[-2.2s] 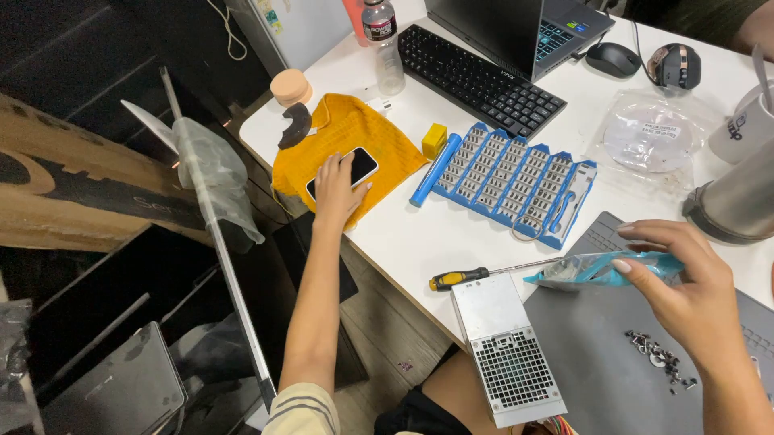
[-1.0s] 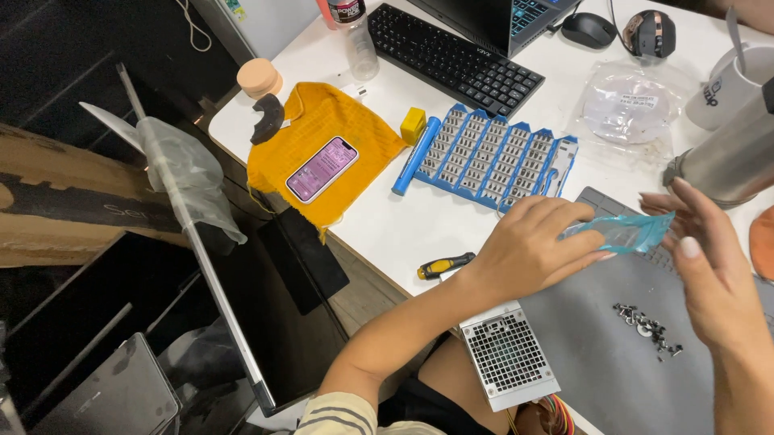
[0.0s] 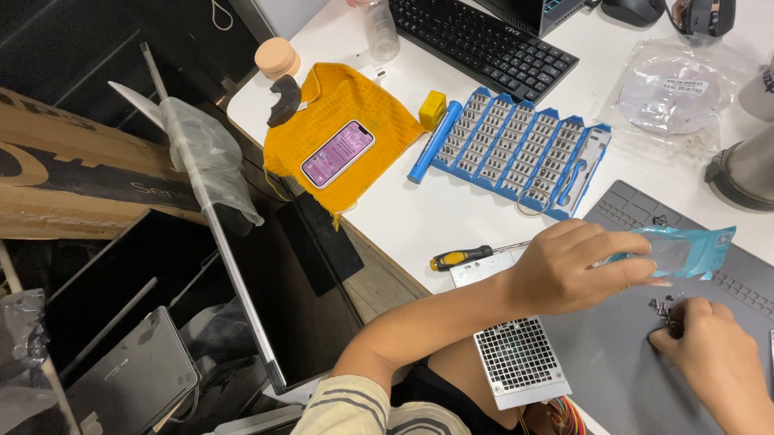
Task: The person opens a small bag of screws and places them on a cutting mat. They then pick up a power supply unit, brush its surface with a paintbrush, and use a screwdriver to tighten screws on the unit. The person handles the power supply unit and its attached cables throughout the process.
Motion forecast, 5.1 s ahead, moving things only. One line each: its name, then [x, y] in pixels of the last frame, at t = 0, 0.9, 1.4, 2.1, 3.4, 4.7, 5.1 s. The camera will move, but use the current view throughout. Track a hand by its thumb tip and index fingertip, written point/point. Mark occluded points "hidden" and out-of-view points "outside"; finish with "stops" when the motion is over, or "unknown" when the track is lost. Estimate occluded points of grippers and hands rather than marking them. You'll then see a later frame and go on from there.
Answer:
teal and clear zip bag: [672, 253] [672, 259] [644, 262] [657, 242] [657, 233] [658, 235] [668, 245]
pile of small screws: [666, 314] [684, 330] stops
left hand: [656, 274]/[646, 269] [663, 285]/[648, 275] [669, 292]/[652, 281] [644, 267]/[637, 252] [642, 256]/[639, 250] [645, 258]/[640, 255] [654, 271]/[650, 266]
right hand: [662, 335]/[677, 324] [738, 308]/[747, 294] [685, 271]/[678, 269] [727, 333]/[737, 314] [638, 296]/[658, 307] [726, 288]/[723, 311] [712, 273]/[743, 326]

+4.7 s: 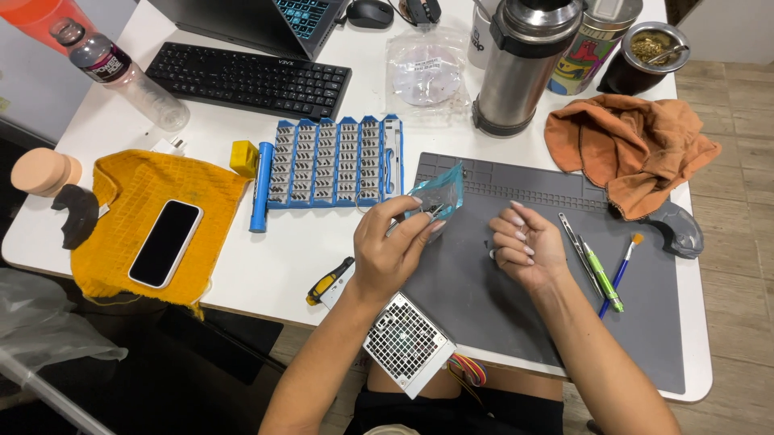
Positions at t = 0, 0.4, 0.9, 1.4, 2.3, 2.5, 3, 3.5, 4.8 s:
teal and clear zip bag: [435, 197] [443, 202] [428, 213] [426, 200] [437, 192] [438, 195] [439, 198] stops
right hand: [518, 205]/[524, 222] [486, 205]/[518, 235] [435, 197]/[427, 201] [451, 193]/[438, 188] [474, 237]/[495, 240] [477, 236]/[494, 242] [475, 234]/[497, 244] [479, 234]/[498, 247] [501, 177]/[509, 212]

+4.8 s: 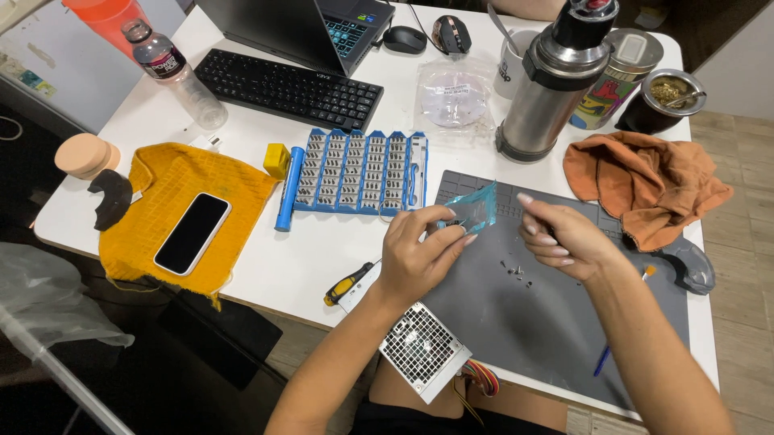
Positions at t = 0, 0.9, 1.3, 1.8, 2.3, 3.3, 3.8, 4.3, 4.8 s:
teal and clear zip bag: [469, 211] [450, 213] [460, 211] [467, 204] [464, 203] [465, 206] [468, 209] [460, 212] [468, 209]
right hand: [526, 196]/[531, 229] [465, 211]/[453, 206] [479, 200]/[460, 195] [555, 322]/[561, 306] [521, 283]/[528, 262] [514, 274]/[513, 271] [511, 216]/[505, 212] [473, 206]/[474, 200] [521, 282]/[526, 267]

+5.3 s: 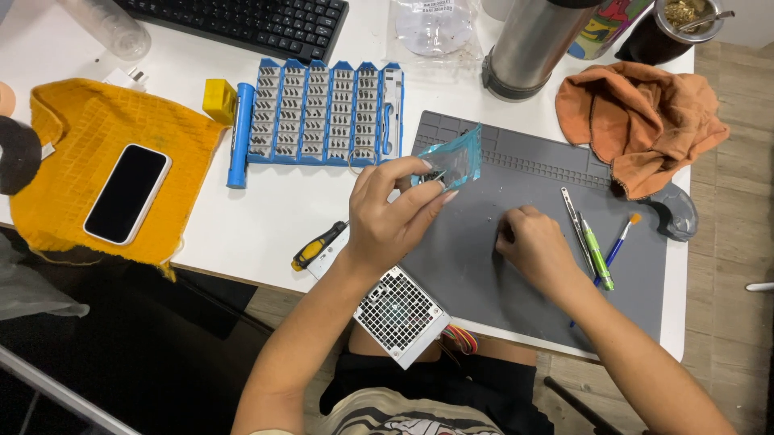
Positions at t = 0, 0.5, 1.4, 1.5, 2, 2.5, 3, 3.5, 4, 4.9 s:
teal and clear zip bag: [451, 162] [451, 166] [453, 166] [450, 166] [451, 164] [451, 164] [449, 165] [450, 163] [436, 169] [462, 216]
left hand: [448, 189]/[439, 189] [450, 194]/[441, 194] [449, 194]/[442, 193] [448, 193]/[440, 193] [446, 191]/[439, 191] [448, 192]/[441, 192] [446, 192]/[436, 191] [447, 191]/[437, 192] [422, 163]/[405, 136] [478, 198]/[472, 190]
right hand: [499, 232]/[507, 228] [531, 177]/[541, 169] [487, 221]/[492, 213] [490, 216]/[496, 210] [498, 205]/[503, 200] [502, 191]/[506, 189] [491, 151]/[482, 142] [574, 235]/[577, 228] [620, 263]/[617, 265] [482, 198]/[491, 195]

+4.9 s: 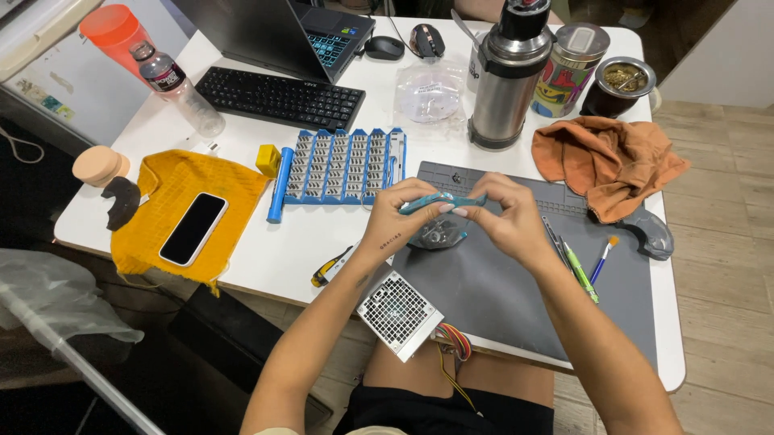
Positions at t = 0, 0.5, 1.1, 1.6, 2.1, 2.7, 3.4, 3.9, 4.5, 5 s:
teal and clear zip bag: [440, 221] [445, 234] [448, 234] [447, 177] [455, 107] [462, 148] [454, 140] [463, 136] [479, 188] [479, 188]
blue paintbrush: [600, 266] [600, 266] [600, 266] [600, 266] [600, 266] [600, 266] [600, 266] [597, 250] [600, 290] [600, 290]
green precision screwdriver: [579, 272] [579, 272] [579, 272] [579, 272] [579, 272] [579, 272] [579, 272] [556, 269] [552, 285] [552, 285]
slim metal utility knife: [555, 242] [555, 242] [555, 242] [555, 242] [555, 242] [555, 242] [555, 242] [543, 247] [537, 264] [537, 264]
left hand: [449, 204]/[445, 200] [448, 237]/[444, 230] [435, 249]/[432, 249] [437, 148]/[434, 152] [438, 96]/[433, 100] [497, 208]/[476, 178] [473, 161]/[477, 167] [495, 153]/[502, 149] [446, 189]/[440, 186] [334, 266]/[344, 258]
right hand: [456, 208]/[463, 205] [454, 241]/[464, 237] [458, 250]/[462, 251] [546, 258]/[541, 244] [590, 313]/[575, 311] [526, 280]/[515, 288] [557, 281]/[556, 280] [551, 283]/[562, 274] [502, 313]/[517, 284] [396, 361]/[436, 300]

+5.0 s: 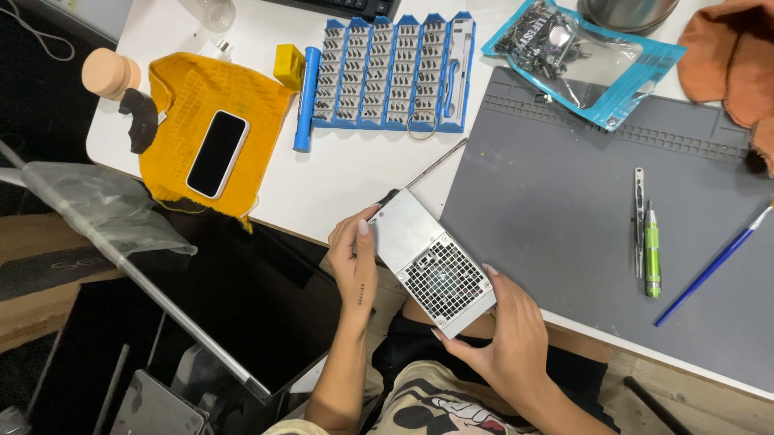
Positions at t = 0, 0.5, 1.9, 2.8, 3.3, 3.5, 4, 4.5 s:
silver power supply with cables: [429, 262] [543, 232] [555, 208] stops
blue paintbrush: [716, 262] [716, 262] [716, 262] [732, 372] [666, 384] [644, 381] [640, 368] [614, 381]
left hand: [364, 224]/[378, 208] [493, 162]/[517, 149] [474, 290]/[472, 273] [496, 333]/[485, 298] [481, 341]/[497, 350] [486, 348]/[493, 348] [487, 352]/[479, 340] [488, 355]/[478, 343]
right hand: [434, 329]/[491, 270] [512, 306]/[610, 279] [712, 279]/[714, 279] [732, 403]/[704, 353] [614, 352]/[589, 328] [590, 361]/[567, 347] [575, 339]/[565, 327] [556, 352]/[554, 335]

